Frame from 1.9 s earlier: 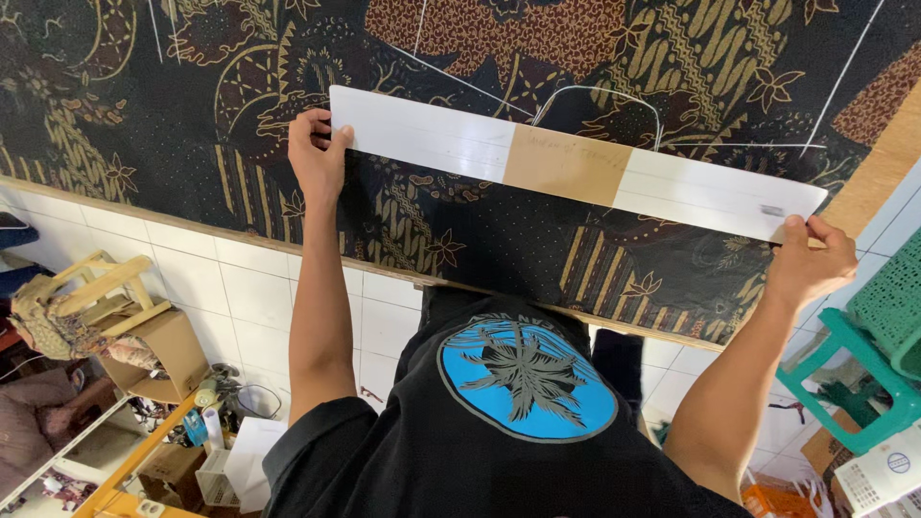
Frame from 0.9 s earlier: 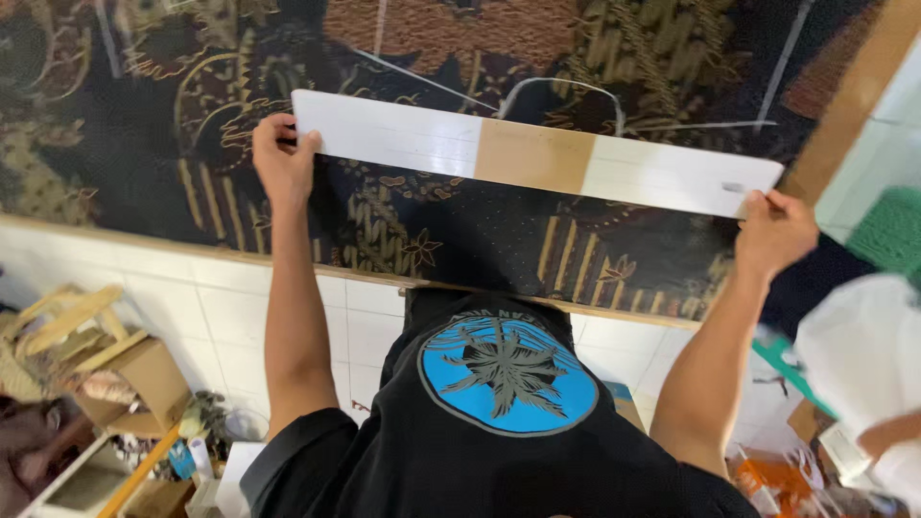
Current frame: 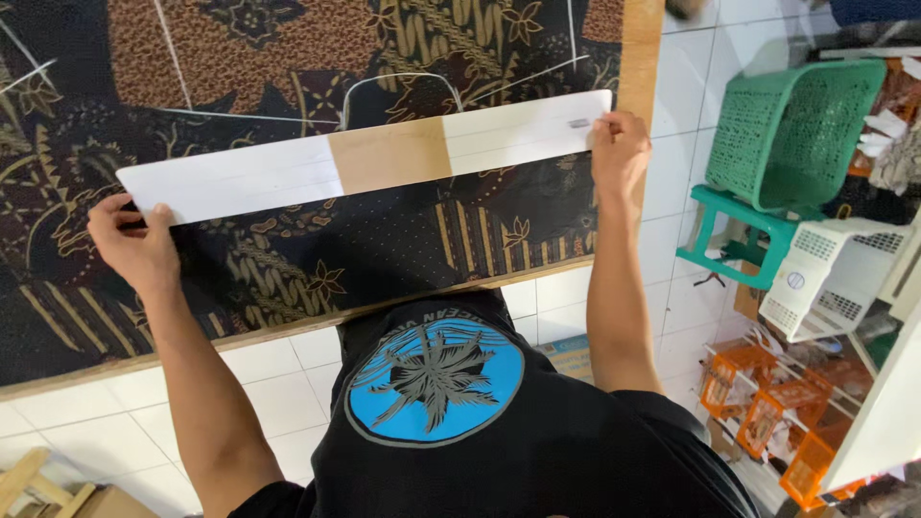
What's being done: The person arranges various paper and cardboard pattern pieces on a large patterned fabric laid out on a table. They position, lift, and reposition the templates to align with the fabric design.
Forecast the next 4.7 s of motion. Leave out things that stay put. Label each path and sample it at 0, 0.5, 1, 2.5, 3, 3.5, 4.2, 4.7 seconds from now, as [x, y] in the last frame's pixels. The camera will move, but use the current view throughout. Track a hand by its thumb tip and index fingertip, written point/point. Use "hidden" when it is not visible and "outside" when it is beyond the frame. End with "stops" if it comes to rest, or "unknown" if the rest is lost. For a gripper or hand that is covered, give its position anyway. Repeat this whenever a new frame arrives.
white tailor's chalk: hidden [596, 114] [436, 153] hidden hidden hidden hidden [482, 191]
left hand: [162, 215]/[130, 206] [188, 209]/[183, 197] [374, 206]/[359, 175] [287, 219]/[346, 179] [385, 208]/[370, 170] [404, 174]/[412, 161] [411, 169]/[431, 157] [276, 193]/[279, 166]
right hand: [598, 124]/[607, 120] [603, 119]/[609, 129] [438, 153]/[444, 151] [207, 155]/[208, 152] [591, 84]/[580, 88] [526, 156]/[519, 162] [629, 157]/[622, 156] [495, 191]/[492, 190]

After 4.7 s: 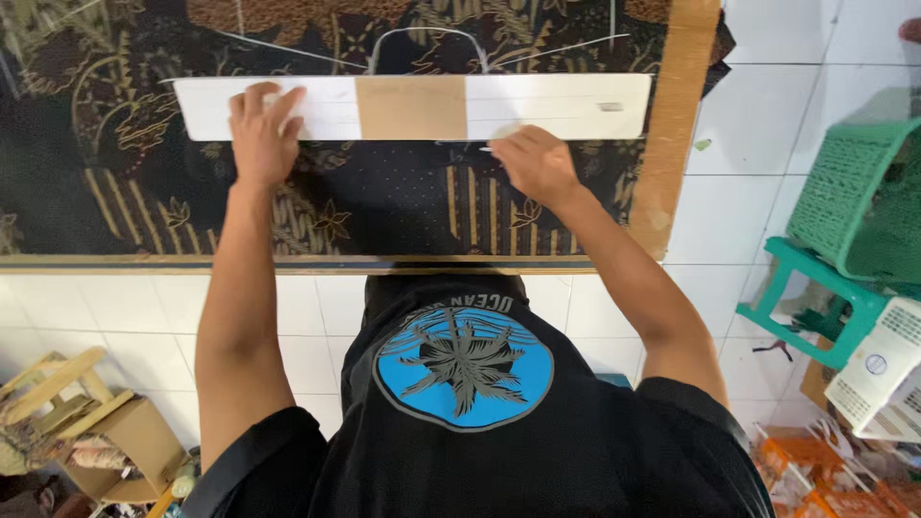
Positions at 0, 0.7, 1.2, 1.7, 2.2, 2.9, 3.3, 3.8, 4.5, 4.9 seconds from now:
long white strip template with brown tape: [412, 108] [422, 104] [414, 104] [417, 106] [430, 103] [426, 103] [418, 100] [418, 168] stops
white tailor's chalk: [486, 148] [287, 130] [147, 116] [142, 73] hidden hidden hidden hidden hidden hidden
left hand: [297, 120]/[303, 94] [228, 120]/[239, 103] [191, 107]/[216, 96] [264, 170]/[260, 127] [284, 168]/[271, 126] [164, 117]/[164, 115] [191, 111]/[187, 115] [211, 175]/[202, 181] stops
right hand: [501, 151]/[496, 147] [250, 141]/[249, 140] [149, 133]/[146, 130] [141, 76]/[138, 60] [174, 140]/[176, 137] [569, 180]/[573, 181] [633, 103]/[651, 101] [622, 162]/[637, 166] [624, 162]/[639, 167] [628, 166]/[642, 166]

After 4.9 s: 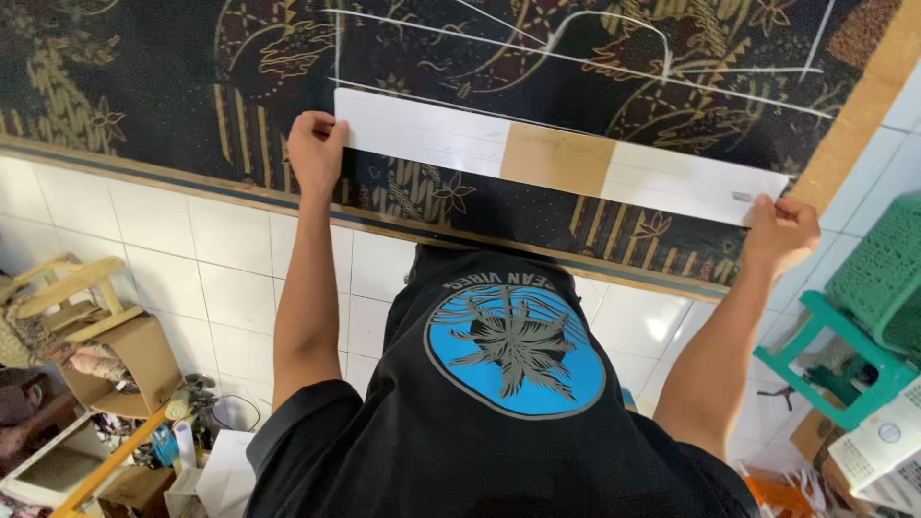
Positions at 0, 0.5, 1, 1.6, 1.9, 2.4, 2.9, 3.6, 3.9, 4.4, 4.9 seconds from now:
long white strip template with brown tape: [557, 160] [559, 160] [559, 158] [559, 159] [560, 160] [561, 159] [559, 159] [561, 159] [562, 159] [548, 159] [525, 156]
white tailor's chalk: hidden hidden hidden hidden hidden hidden hidden hidden [744, 202] [415, 125] [334, 79]
left hand: [343, 121]/[333, 123] [344, 120]/[333, 122] [345, 118]/[334, 109] [349, 121]/[339, 111] [349, 122]/[342, 111] [351, 122]/[343, 112] [346, 120]/[335, 111] [347, 118]/[336, 109] [367, 131]/[376, 116] [447, 184]/[442, 145] [441, 188]/[433, 135]
right hand: [763, 205]/[778, 208] [762, 203]/[779, 207] [767, 203]/[780, 208] [775, 206]/[785, 211] [778, 203]/[787, 207] [778, 202]/[787, 206] [769, 197]/[782, 201] [769, 197]/[779, 203] [758, 194]/[764, 208] [398, 121]/[403, 118] [328, 77]/[332, 69]

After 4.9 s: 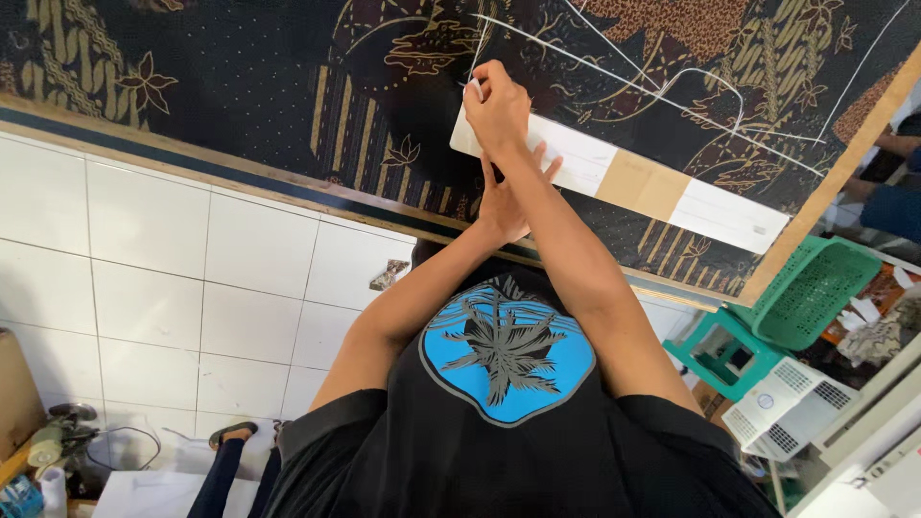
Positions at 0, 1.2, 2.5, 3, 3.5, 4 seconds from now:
long white strip template with brown tape: [642, 186] [653, 188] [662, 192] [662, 207] [687, 295] [543, 266]
white tailor's chalk: [476, 88] hidden hidden [752, 316] hidden hidden
left hand: [555, 206]/[557, 156] [481, 128]/[511, 136] [648, 207]/[661, 195] [653, 216]/[663, 202] [645, 307]/[661, 292] [523, 344]/[524, 312]
right hand: [471, 85]/[477, 77] [477, 164]/[476, 157] [777, 268]/[776, 278] [751, 318]/[756, 310] [676, 300]/[668, 305] [533, 317]/[527, 294]

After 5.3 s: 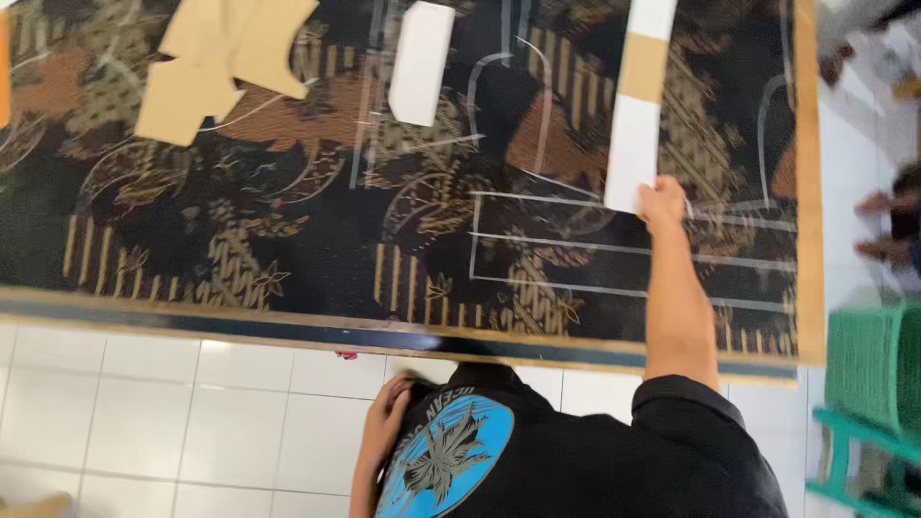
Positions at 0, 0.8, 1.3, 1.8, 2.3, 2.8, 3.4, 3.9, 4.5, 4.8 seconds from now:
long white strip template with brown tape: [643, 68] [631, 46] stops
tan cardboard collar template: [213, 60] [213, 60] [213, 60] [208, 50] [232, 225] [355, 304] [545, 418] [596, 363] [631, 324] [621, 323]
left hand: [408, 389]/[405, 371] [221, 466]/[229, 456] [173, 463]/[185, 456] [134, 433]/[146, 430] [157, 326]/[185, 317] [323, 338]/[339, 333] [524, 426]/[524, 421] [566, 355]/[561, 345] [560, 320]/[552, 313] [550, 319]/[545, 307]
right hand: [644, 183]/[647, 179] [282, 269]/[304, 277] [212, 144]/[230, 125] [221, 92]/[233, 86] [288, 281]/[290, 284] [398, 402]/[427, 381] [621, 430]/[623, 428] [712, 402]/[709, 407] [743, 326]/[743, 329] [739, 320]/[733, 318]

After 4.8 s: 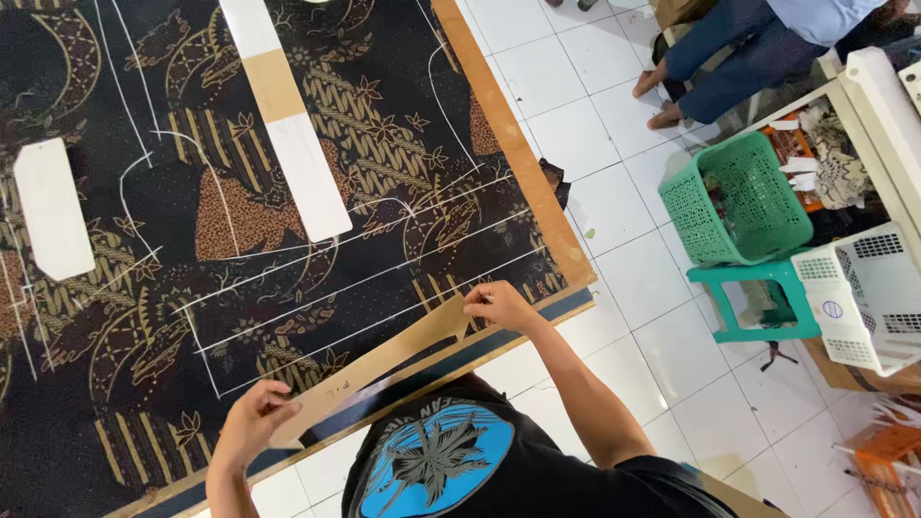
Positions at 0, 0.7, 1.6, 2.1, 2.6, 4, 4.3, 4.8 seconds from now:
tan cardboard collar template: [371, 367] [373, 361] [378, 344] stops
left hand: [295, 406]/[290, 394] [271, 406]/[270, 403] [282, 384]/[268, 386] [277, 385]/[265, 386] [278, 384]/[263, 385] [277, 385]/[259, 388] [277, 385]/[268, 388] [278, 385]/[268, 388]

